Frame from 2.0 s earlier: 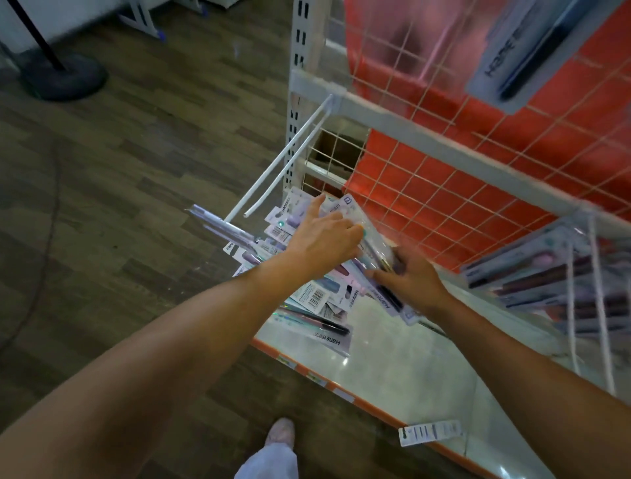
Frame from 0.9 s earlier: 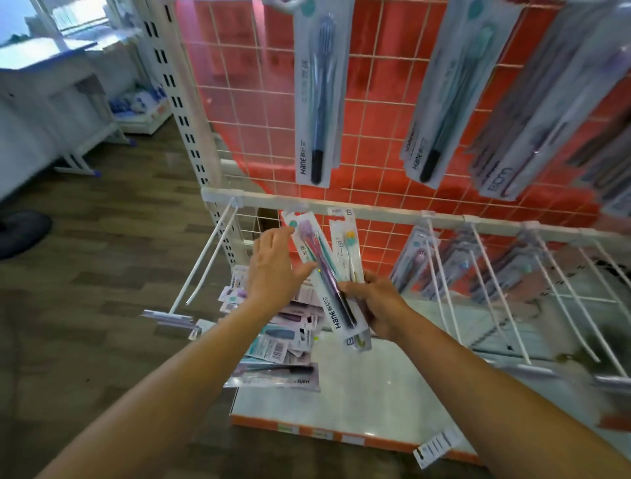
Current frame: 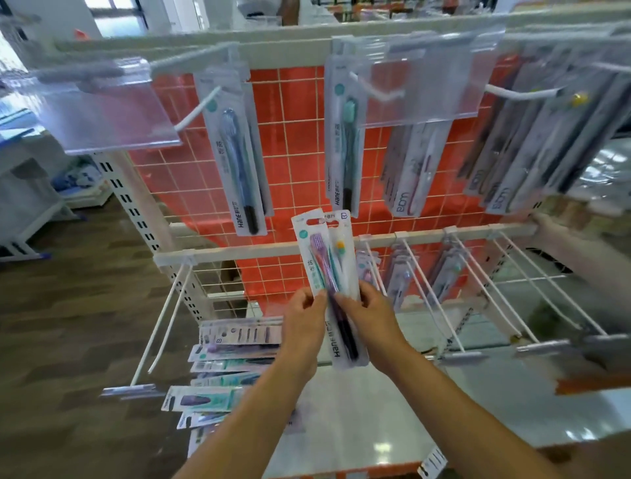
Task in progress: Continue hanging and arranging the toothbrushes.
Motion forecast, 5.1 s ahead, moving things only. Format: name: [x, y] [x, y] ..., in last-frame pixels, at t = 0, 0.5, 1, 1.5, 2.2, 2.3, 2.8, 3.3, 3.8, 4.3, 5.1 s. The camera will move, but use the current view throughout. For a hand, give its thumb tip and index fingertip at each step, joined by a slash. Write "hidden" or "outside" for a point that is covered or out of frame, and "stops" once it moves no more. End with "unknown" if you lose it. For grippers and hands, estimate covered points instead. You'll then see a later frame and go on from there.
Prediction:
purple toothbrush pack: [328, 288] [388, 265] [480, 252] [537, 245] [576, 251] [584, 240] outside outside outside outside outside
white toothbrush pack with yellow-green bristles: [345, 269] [411, 249] [503, 230] [554, 217] [519, 276] [514, 261] [534, 262] outside outside outside outside
left hand: [324, 289]/[329, 298] [387, 273]/[395, 272] [478, 259]/[487, 258] [518, 246]/[532, 244] [513, 274]/[511, 256] [511, 272]/[507, 255] [528, 266]/[525, 249] outside outside outside outside
right hand: [334, 292]/[334, 281] [393, 285]/[399, 251] [484, 275]/[499, 247] [543, 267]/[556, 235] [575, 278]/[589, 262] [576, 276]/[594, 263] [614, 284]/outside outside outside outside outside

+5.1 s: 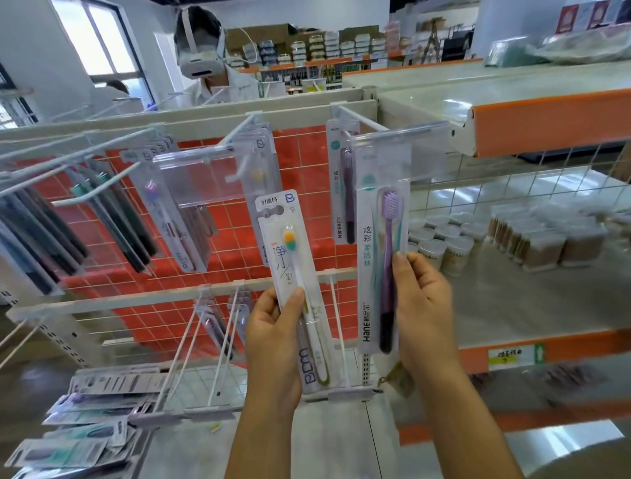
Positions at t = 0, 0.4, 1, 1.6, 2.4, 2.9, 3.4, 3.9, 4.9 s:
purple toothbrush pack: [385, 252] [369, 232] [349, 190] stops
white toothbrush pack with yellow-green bristles: [298, 291] [288, 289] [273, 290] [284, 279] [262, 269] [253, 258] [257, 244] [262, 220] [266, 219]
left hand: [300, 289]/[301, 278] [292, 288]/[293, 275] [275, 288]/[276, 277] [282, 291]/[286, 278] [248, 300]/[257, 279] [237, 296]/[244, 279] [239, 290]/[241, 277] [250, 253]/[245, 240] [252, 277]/[248, 263]
right hand: [394, 252]/[375, 263] [376, 231]/[362, 246] [357, 190]/[350, 210] [310, 244]/[288, 256] [273, 260]/[263, 256] [262, 249]/[254, 248] [265, 233]/[259, 234] [268, 208]/[262, 212] [269, 276]/[275, 286]

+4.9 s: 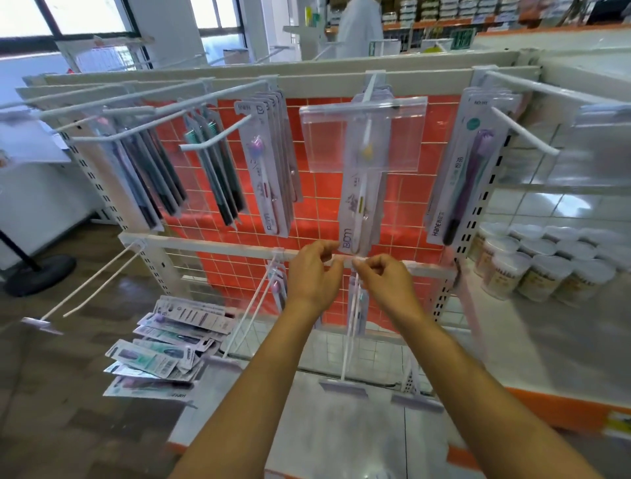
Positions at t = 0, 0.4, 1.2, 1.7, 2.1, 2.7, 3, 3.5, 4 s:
left hand: [337, 254]/[334, 239] [306, 291]/[306, 272] [164, 322]/[175, 310] [107, 359]/[118, 340] [97, 389]/[108, 376] [126, 383]/[134, 364] [133, 375]/[136, 365] [131, 379]/[137, 367] [127, 384]/[137, 367]
right hand: [353, 257]/[358, 268] [311, 297]/[311, 304] [171, 327]/[176, 323] [141, 354]/[151, 341] [146, 386]/[160, 373] [154, 372]/[165, 359] [148, 376]/[159, 363] [146, 401]/[155, 379] [153, 396]/[156, 386]

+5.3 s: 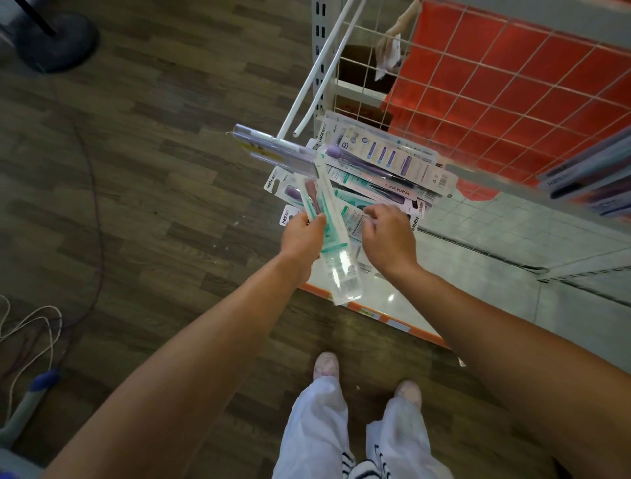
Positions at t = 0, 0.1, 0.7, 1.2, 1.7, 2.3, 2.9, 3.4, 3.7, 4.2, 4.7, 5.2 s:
pink toothbrush pack: [328, 232] [319, 235] [314, 242] [307, 240] [318, 219] [380, 200] [493, 178] [613, 185] outside outside [612, 119] [555, 105]
blue toothbrush pack: hidden hidden hidden [332, 230] [349, 212] [458, 210] outside outside outside outside outside outside
purple toothbrush pack with teal barcode back: [343, 212] [343, 212] [333, 209] [329, 211] [294, 207] stops
left hand: [323, 216]/[330, 220] [315, 215]/[322, 221] [312, 226]/[319, 227] [301, 221]/[309, 224] [313, 206]/[322, 214] [414, 205]/[414, 195] outside outside outside outside outside outside
right hand: [364, 214]/[362, 211] [367, 218]/[368, 197] [340, 243]/[348, 218] [351, 233]/[355, 230] [372, 218]/[371, 219] [481, 211]/[464, 213] outside outside outside outside outside outside

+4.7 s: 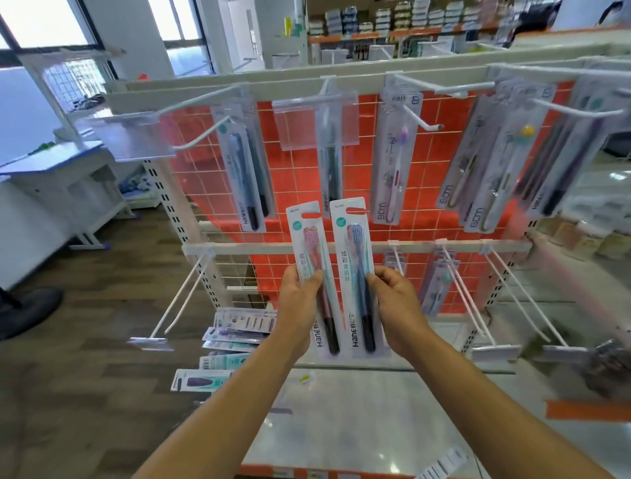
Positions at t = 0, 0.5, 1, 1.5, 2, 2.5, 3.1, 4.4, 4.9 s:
pink toothbrush pack: [317, 281] [283, 282] [225, 278] [193, 268] [178, 267] [186, 261] [220, 254] [440, 277] [463, 302]
blue toothbrush pack: [357, 278] [310, 278] [252, 267] [196, 235] [202, 222] [233, 184] [240, 174] stops
left hand: [319, 271]/[320, 264] [292, 276]/[285, 266] [239, 267]/[232, 265] [206, 259]/[199, 256] [192, 258]/[184, 254] [196, 253]/[192, 249] [229, 245]/[227, 244] [432, 260]/[445, 260] [451, 293]/[457, 295]
right hand: [367, 273]/[355, 274] [319, 272]/[307, 274] [264, 264]/[253, 262] [214, 243]/[196, 239] [215, 226]/[202, 223] [246, 188]/[238, 195] [267, 207]/[269, 211] [452, 261]/[440, 262] [471, 288]/[459, 290]

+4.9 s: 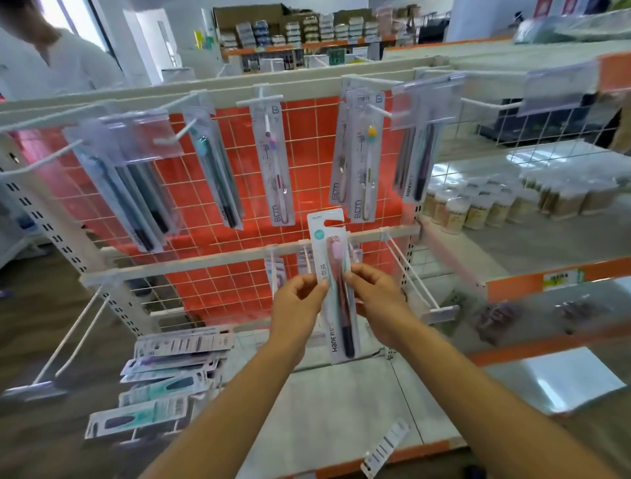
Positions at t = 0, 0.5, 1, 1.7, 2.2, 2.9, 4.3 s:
pink toothbrush pack: [336, 285] [292, 315] [264, 357] [259, 384] [271, 367] [279, 390] [278, 320]
left hand: [325, 279]/[331, 280] [282, 310]/[288, 311] [262, 361]/[261, 356] [258, 382]/[257, 379] [270, 363]/[272, 358] [275, 368]/[279, 364] [261, 330]/[260, 326]
right hand: [343, 272]/[331, 275] [302, 302]/[291, 305] [274, 351]/[261, 346] [262, 379]/[255, 380] [279, 357]/[270, 355] [286, 369]/[278, 369] [282, 301]/[277, 307]

